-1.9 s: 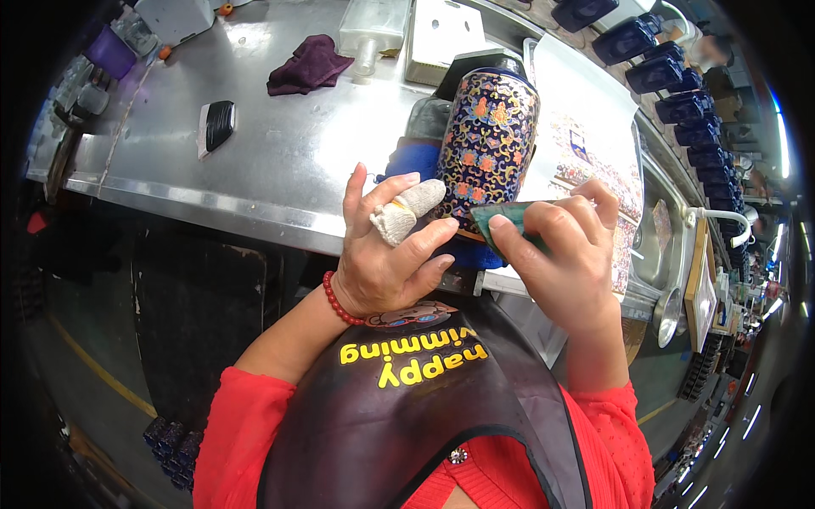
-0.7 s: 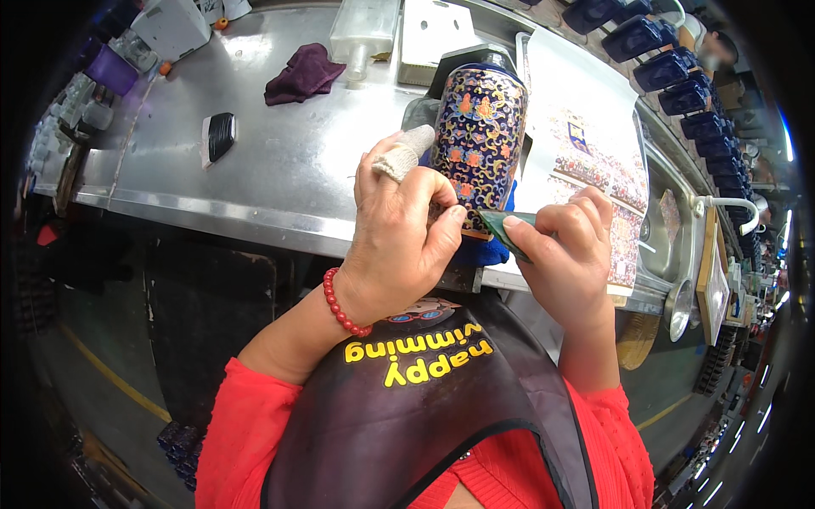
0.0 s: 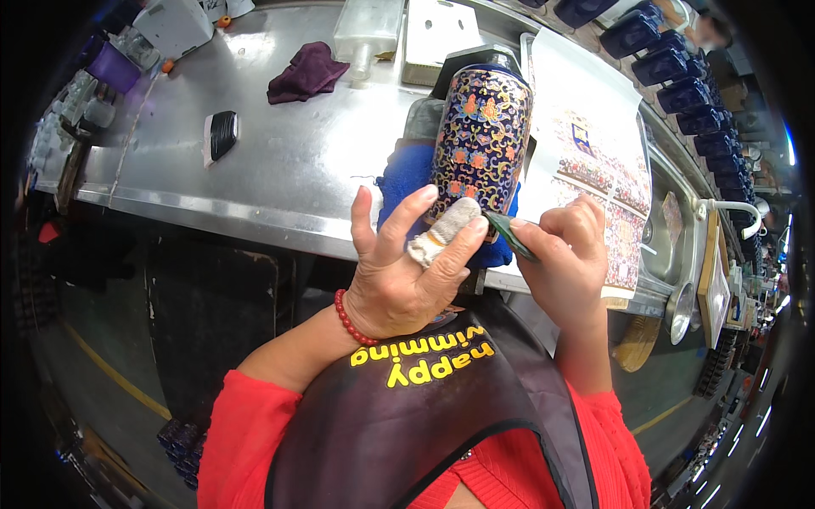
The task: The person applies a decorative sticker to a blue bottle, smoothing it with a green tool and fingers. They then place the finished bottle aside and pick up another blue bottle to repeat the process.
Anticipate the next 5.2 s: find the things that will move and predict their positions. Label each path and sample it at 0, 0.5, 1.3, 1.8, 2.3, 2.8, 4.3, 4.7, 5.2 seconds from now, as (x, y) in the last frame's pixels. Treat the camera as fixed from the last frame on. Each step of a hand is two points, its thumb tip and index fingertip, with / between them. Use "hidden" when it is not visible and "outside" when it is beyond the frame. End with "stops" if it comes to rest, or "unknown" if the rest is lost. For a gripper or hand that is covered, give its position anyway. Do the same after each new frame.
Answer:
flat green scraper: (508, 233) (513, 234) (535, 225) (534, 227) (529, 226) stops
left hand: (459, 264)/(478, 227) (446, 255)/(452, 216) (454, 213)/(443, 202) (450, 211)/(442, 204) (439, 216)/(439, 208) (458, 217)/(448, 210) (450, 242)/(469, 206) (457, 272)/(456, 218) (454, 261)/(452, 213)
right hand: (521, 245)/(517, 226) (520, 247)/(519, 222) (521, 234)/(534, 215) (521, 234)/(533, 218) (515, 232)/(526, 213) (517, 232)/(527, 215) (517, 232)/(525, 215) (519, 229)/(528, 218) (519, 230)/(528, 221)

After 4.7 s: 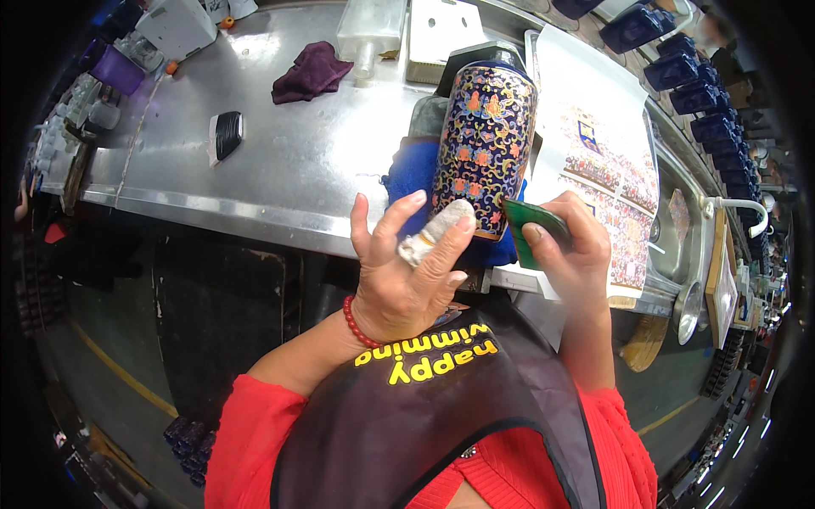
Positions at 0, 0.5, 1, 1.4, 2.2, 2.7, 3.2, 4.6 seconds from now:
flat green scraper: (534, 225) (531, 226) (527, 230) (524, 233) (550, 202) hidden hidden (553, 126)
left hand: (462, 271)/(461, 216) (459, 259)/(457, 211) (488, 278)/(472, 175) (500, 214)/(491, 110) (496, 162)/(470, 77) (499, 153)/(477, 74) (502, 161)/(481, 77) (510, 172)/(472, 69)
right hand: (524, 227)/(534, 216) (525, 228)/(534, 219) (523, 229)/(530, 221) (518, 232)/(525, 223) (552, 201)/(557, 183) (535, 128)/(507, 82) (539, 125)/(505, 79) (553, 156)/(527, 105)

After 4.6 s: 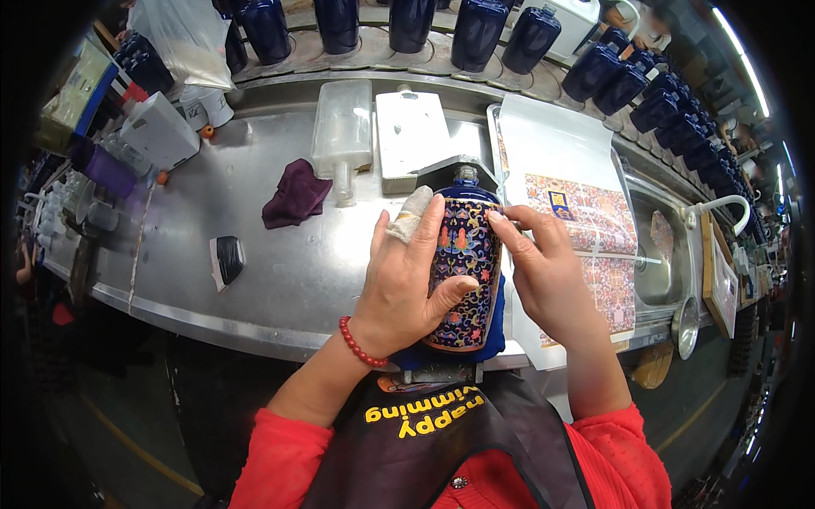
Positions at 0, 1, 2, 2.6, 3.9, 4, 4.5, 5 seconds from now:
flat green scraper: (520, 229) (518, 231) (520, 233) (531, 254) (507, 255) (507, 252) (510, 244) (509, 243)
left hand: (482, 293)/(438, 195) (506, 306)/(463, 197) (487, 342)/(454, 236) (460, 393)/(455, 324) (469, 338)/(435, 238) (468, 330)/(431, 228) (474, 324)/(440, 225) (473, 322)/(443, 227)
right hand: (524, 253)/(492, 218) (517, 264)/(488, 220) (515, 263)/(488, 217) (522, 259)/(523, 228) (499, 284)/(468, 242) (501, 280)/(469, 238) (500, 272)/(470, 229) (500, 268)/(470, 225)

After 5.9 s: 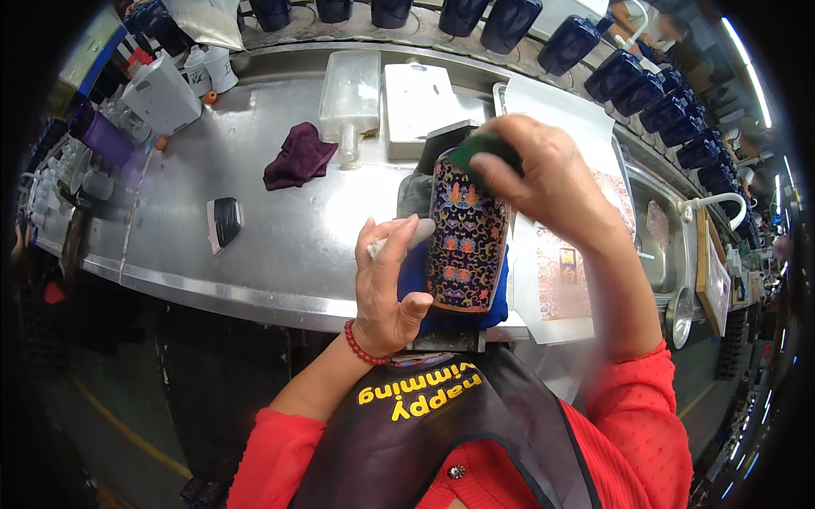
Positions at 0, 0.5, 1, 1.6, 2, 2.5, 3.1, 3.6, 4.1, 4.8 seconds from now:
blue bottle with ornate floral decal: (469, 229) (468, 223) (468, 227) (470, 229) (468, 224) (468, 224) (462, 218) (454, 217) (466, 222) (466, 223)
flat green scraper: (481, 155) (458, 310) (511, 219) (508, 219) (509, 218) (507, 219) (519, 227) (457, 332) (507, 308) (493, 318)
left hand: (434, 303)/(408, 219) (431, 312)/(403, 222) (476, 349)/(451, 243) (484, 338)/(439, 218) (502, 355)/(507, 282) (499, 329)/(481, 252) (469, 310)/(456, 245) (441, 300)/(405, 229) (459, 337)/(430, 275) (461, 309)/(435, 236)
right hand: (480, 188)/(478, 173) (472, 300)/(474, 291) (509, 204)/(510, 202) (504, 203)/(508, 198) (505, 200)/(508, 201) (502, 202)/(504, 198) (514, 219)/(509, 207) (481, 315)/(486, 306) (497, 314)/(505, 297) (490, 338)/(493, 323)

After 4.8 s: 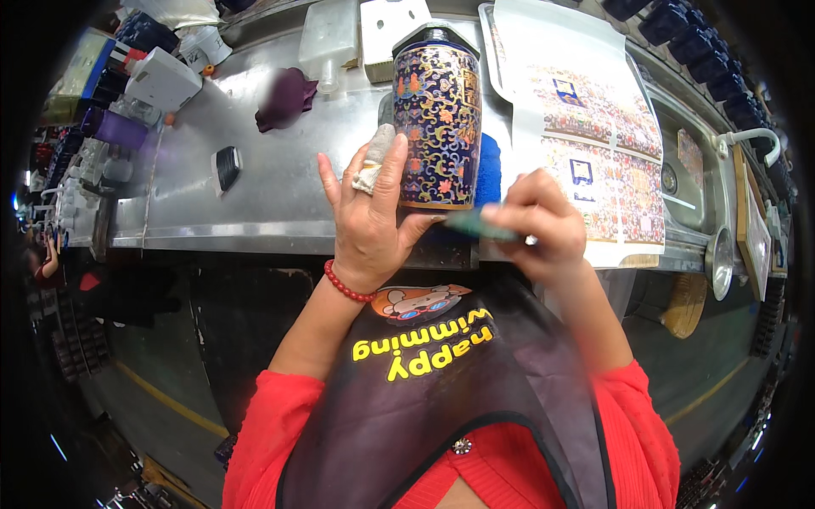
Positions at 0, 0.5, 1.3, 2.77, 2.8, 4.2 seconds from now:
flat green scraper: (481, 227) (515, 208) (503, 206) stops
left hand: (446, 219)/(403, 137) (438, 210)/(406, 129) (449, 238)/(408, 158) (432, 245)/(422, 195) (431, 245)/(421, 194) (441, 232)/(428, 171)
right hand: (484, 253)/(478, 230) (509, 207)/(516, 198) (498, 195)/(504, 192) stops

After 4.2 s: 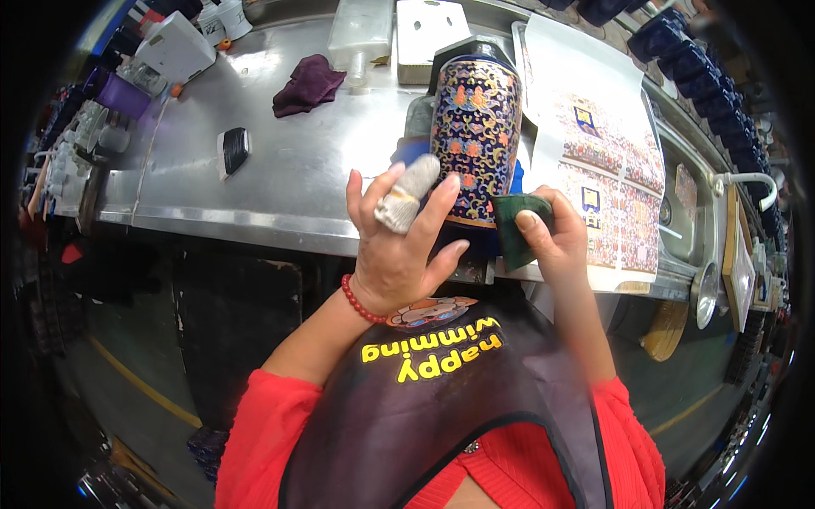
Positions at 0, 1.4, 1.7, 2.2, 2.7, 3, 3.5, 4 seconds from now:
left hand: (460, 244)/(461, 184) (417, 239)/(432, 214) (435, 241)/(447, 202) (432, 243)/(437, 210) (425, 247)/(448, 233) (426, 243)/(451, 229) (450, 220)/(461, 169) (430, 235)/(451, 225)

